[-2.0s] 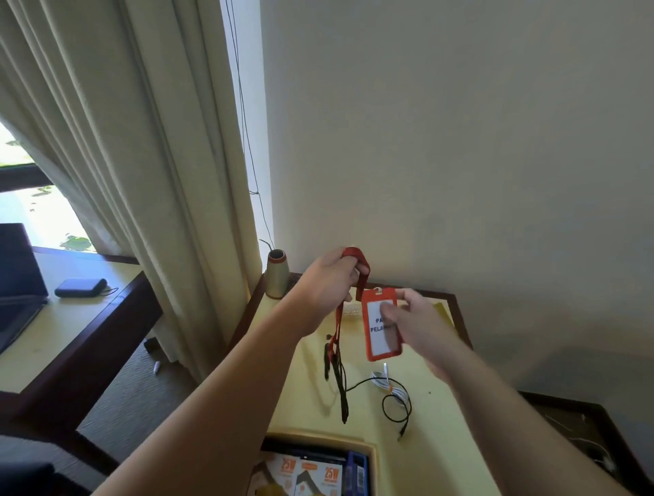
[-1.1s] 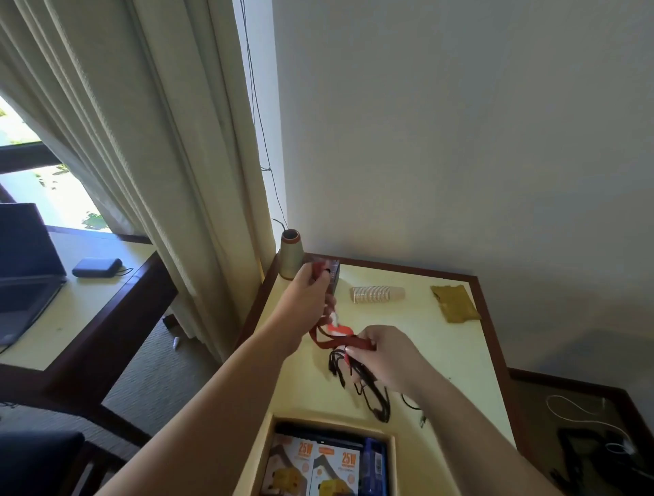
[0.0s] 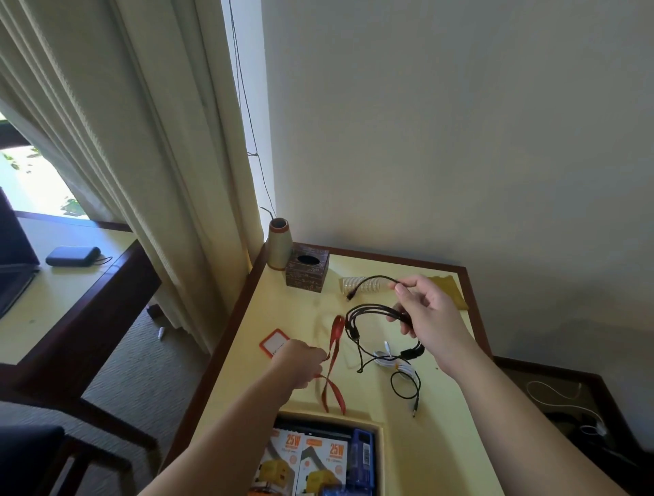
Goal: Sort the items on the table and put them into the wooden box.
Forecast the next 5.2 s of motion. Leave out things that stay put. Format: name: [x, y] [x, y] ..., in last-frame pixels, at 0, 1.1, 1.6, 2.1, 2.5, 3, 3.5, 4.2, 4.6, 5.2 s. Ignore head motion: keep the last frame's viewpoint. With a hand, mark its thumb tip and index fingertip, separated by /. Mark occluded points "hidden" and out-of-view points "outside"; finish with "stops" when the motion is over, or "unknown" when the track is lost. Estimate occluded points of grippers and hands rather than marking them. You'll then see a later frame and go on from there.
red ID badge holder with lanyard: [276, 345] [334, 364] [301, 365] [267, 387] [346, 345] [478, 402] [435, 297] [521, 152] [523, 179] [453, 251]
black multi-head charging cable: [380, 332] [356, 400] stops
left hand: [319, 355]/[319, 362] [333, 237]/[346, 241] [396, 153]/[411, 126] [282, 207]/[287, 207] [324, 262]/[323, 259] [398, 206]/[379, 244] [317, 224]/[291, 244] [322, 226]/[352, 244] [365, 254]/[376, 273] [399, 241]/[389, 270]
right hand: [398, 285]/[390, 286] [348, 348]/[363, 308] [300, 332]/[328, 297] [310, 281]/[296, 285] [362, 236]/[339, 238] [427, 322]/[417, 295] [444, 272]/[424, 273] [527, 88]/[525, 120] [522, 129]/[519, 150] [442, 208]/[442, 220]

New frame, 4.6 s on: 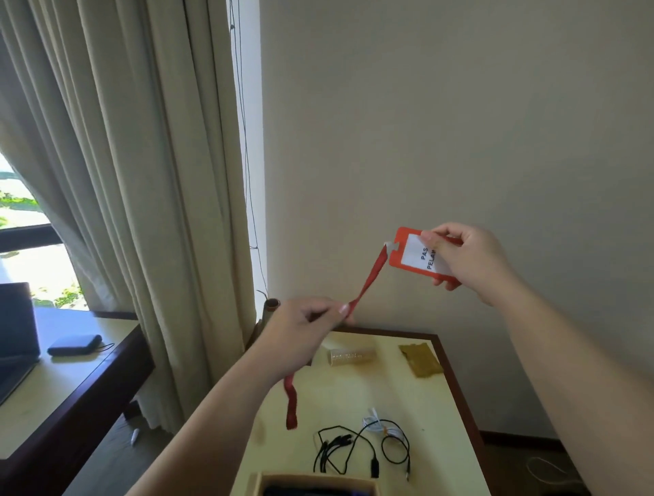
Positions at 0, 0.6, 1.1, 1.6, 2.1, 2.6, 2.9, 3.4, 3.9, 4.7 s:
red ID badge holder with lanyard: [424, 257] [396, 299] [360, 368] [375, 309] [370, 335] [344, 356] [364, 326] [334, 409] [330, 428] outside
left hand: [345, 302]/[353, 315] [363, 292]/[360, 311] [354, 254]/[348, 280] [351, 333]/[340, 348] [340, 314]/[328, 344] [337, 323]/[331, 347] [351, 369]/[349, 400] [347, 369]/[337, 367] [319, 423]/[327, 432] outside
right hand: [422, 232]/[424, 242] [388, 275]/[390, 283] [357, 340]/[354, 352] [382, 289]/[383, 297] [369, 318]/[371, 326] [362, 314]/[360, 332] [390, 300]/[391, 321] [346, 369]/[349, 384] [347, 399]/[343, 409] outside

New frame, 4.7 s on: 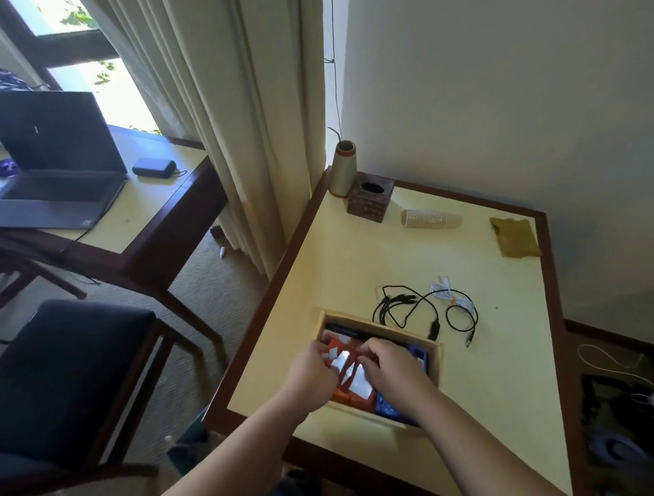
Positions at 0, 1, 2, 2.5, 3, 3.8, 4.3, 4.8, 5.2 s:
bundled white cable: [450, 294] [450, 294] [452, 293] [455, 295] [473, 305] [415, 369] [421, 376] stops
left hand: [338, 362]/[335, 352] [347, 368]/[347, 352] [364, 316]/[357, 317] [365, 318]/[358, 319] [363, 319]/[354, 320] [363, 318]/[352, 321] [363, 319]/[352, 322] [364, 321]/[354, 319] [366, 318]/[357, 318]
right hand: [358, 355]/[356, 358] [389, 339]/[383, 331] [462, 301]/[460, 297] [470, 297]/[468, 299] [486, 299]/[483, 303] [413, 391]/[421, 398] [432, 362]/[441, 376] [460, 323]/[478, 313] [462, 325]/[465, 333]

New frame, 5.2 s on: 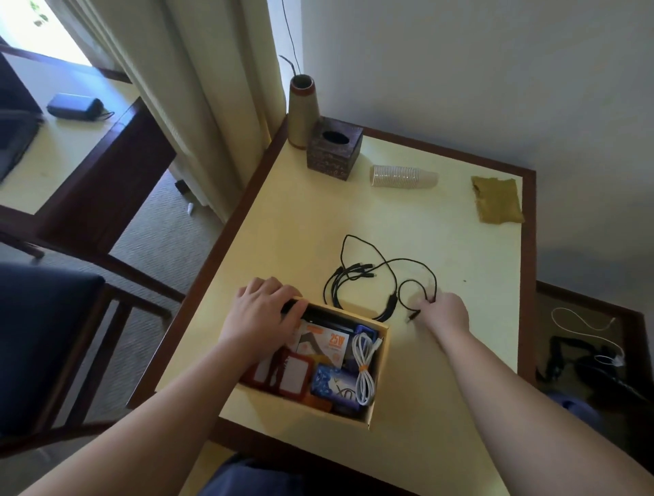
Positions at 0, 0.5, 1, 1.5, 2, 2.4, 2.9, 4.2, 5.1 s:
black multi-head charging cable: [372, 276] [363, 262] [330, 41] hidden hidden hidden hidden hidden hidden
left hand: [305, 298]/[299, 296] [365, 234]/[344, 182] [380, 85]/[377, 119] unknown
right hand: [422, 301]/[424, 310] [431, 195]/[422, 203] outside unknown

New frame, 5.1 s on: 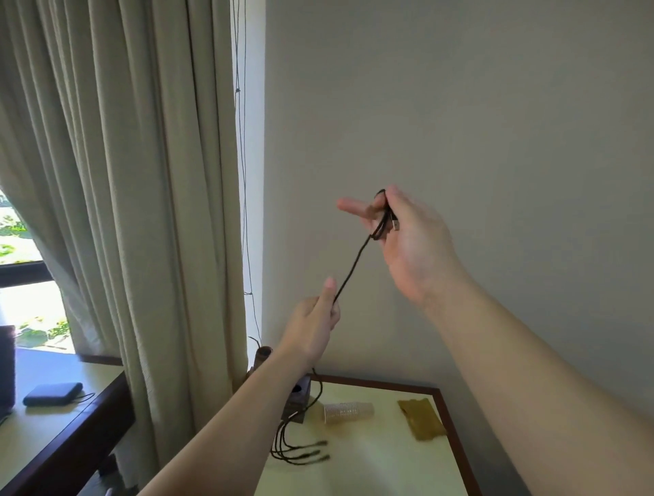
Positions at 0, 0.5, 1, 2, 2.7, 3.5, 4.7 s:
black multi-head charging cable: [376, 227] [359, 313] [386, 260] [375, 287] [354, 384] [363, 443] [276, 449]
left hand: [331, 277]/[322, 322] [331, 310]/[314, 331] [339, 318]/[330, 348] [349, 336]/[329, 355] [343, 383]/[322, 392] [352, 406]/[362, 406] [256, 450]/[266, 452]
right hand: [387, 192]/[376, 207] [383, 300]/[398, 326] [395, 231]/[390, 244] [384, 258]/[380, 277] [359, 357]/[379, 399] [359, 388]/[351, 443] [335, 480]/outside

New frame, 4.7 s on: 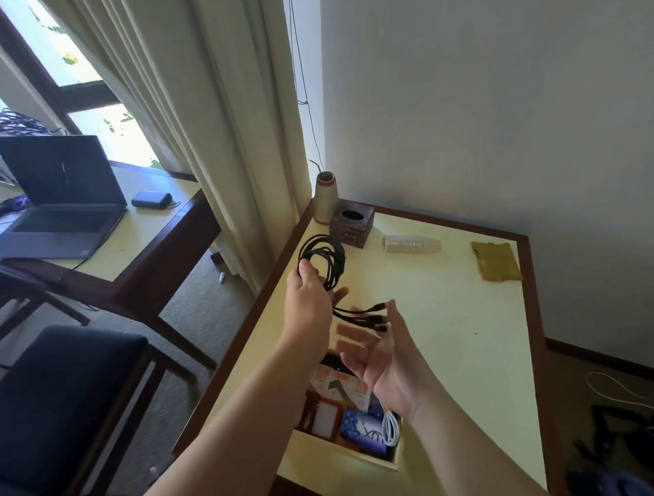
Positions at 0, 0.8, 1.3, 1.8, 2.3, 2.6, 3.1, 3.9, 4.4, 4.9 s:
black multi-head charging cable: [324, 264] [330, 297] [328, 372] [322, 410] [314, 415] stops
stack of small clear plastic cups: [411, 244] [411, 244] [411, 244] [411, 244] [411, 244] [411, 244] [411, 244] [411, 244] [407, 245] [361, 303]
left hand: [302, 261]/[315, 264] [311, 290]/[306, 299] [316, 356]/[314, 357] [313, 394]/[316, 376] [301, 393]/[313, 389] [305, 382]/[309, 383] [310, 362]/[312, 362] [323, 338]/[319, 351] stops
right hand: [382, 300]/[346, 319] [348, 290]/[336, 301] [332, 369]/[337, 361] [325, 406]/[330, 380] [328, 404]/[333, 394] [327, 401]/[333, 399] [344, 374]/[346, 385] [391, 277]/[396, 259] [401, 255]/[400, 242] [354, 321]/[361, 287]

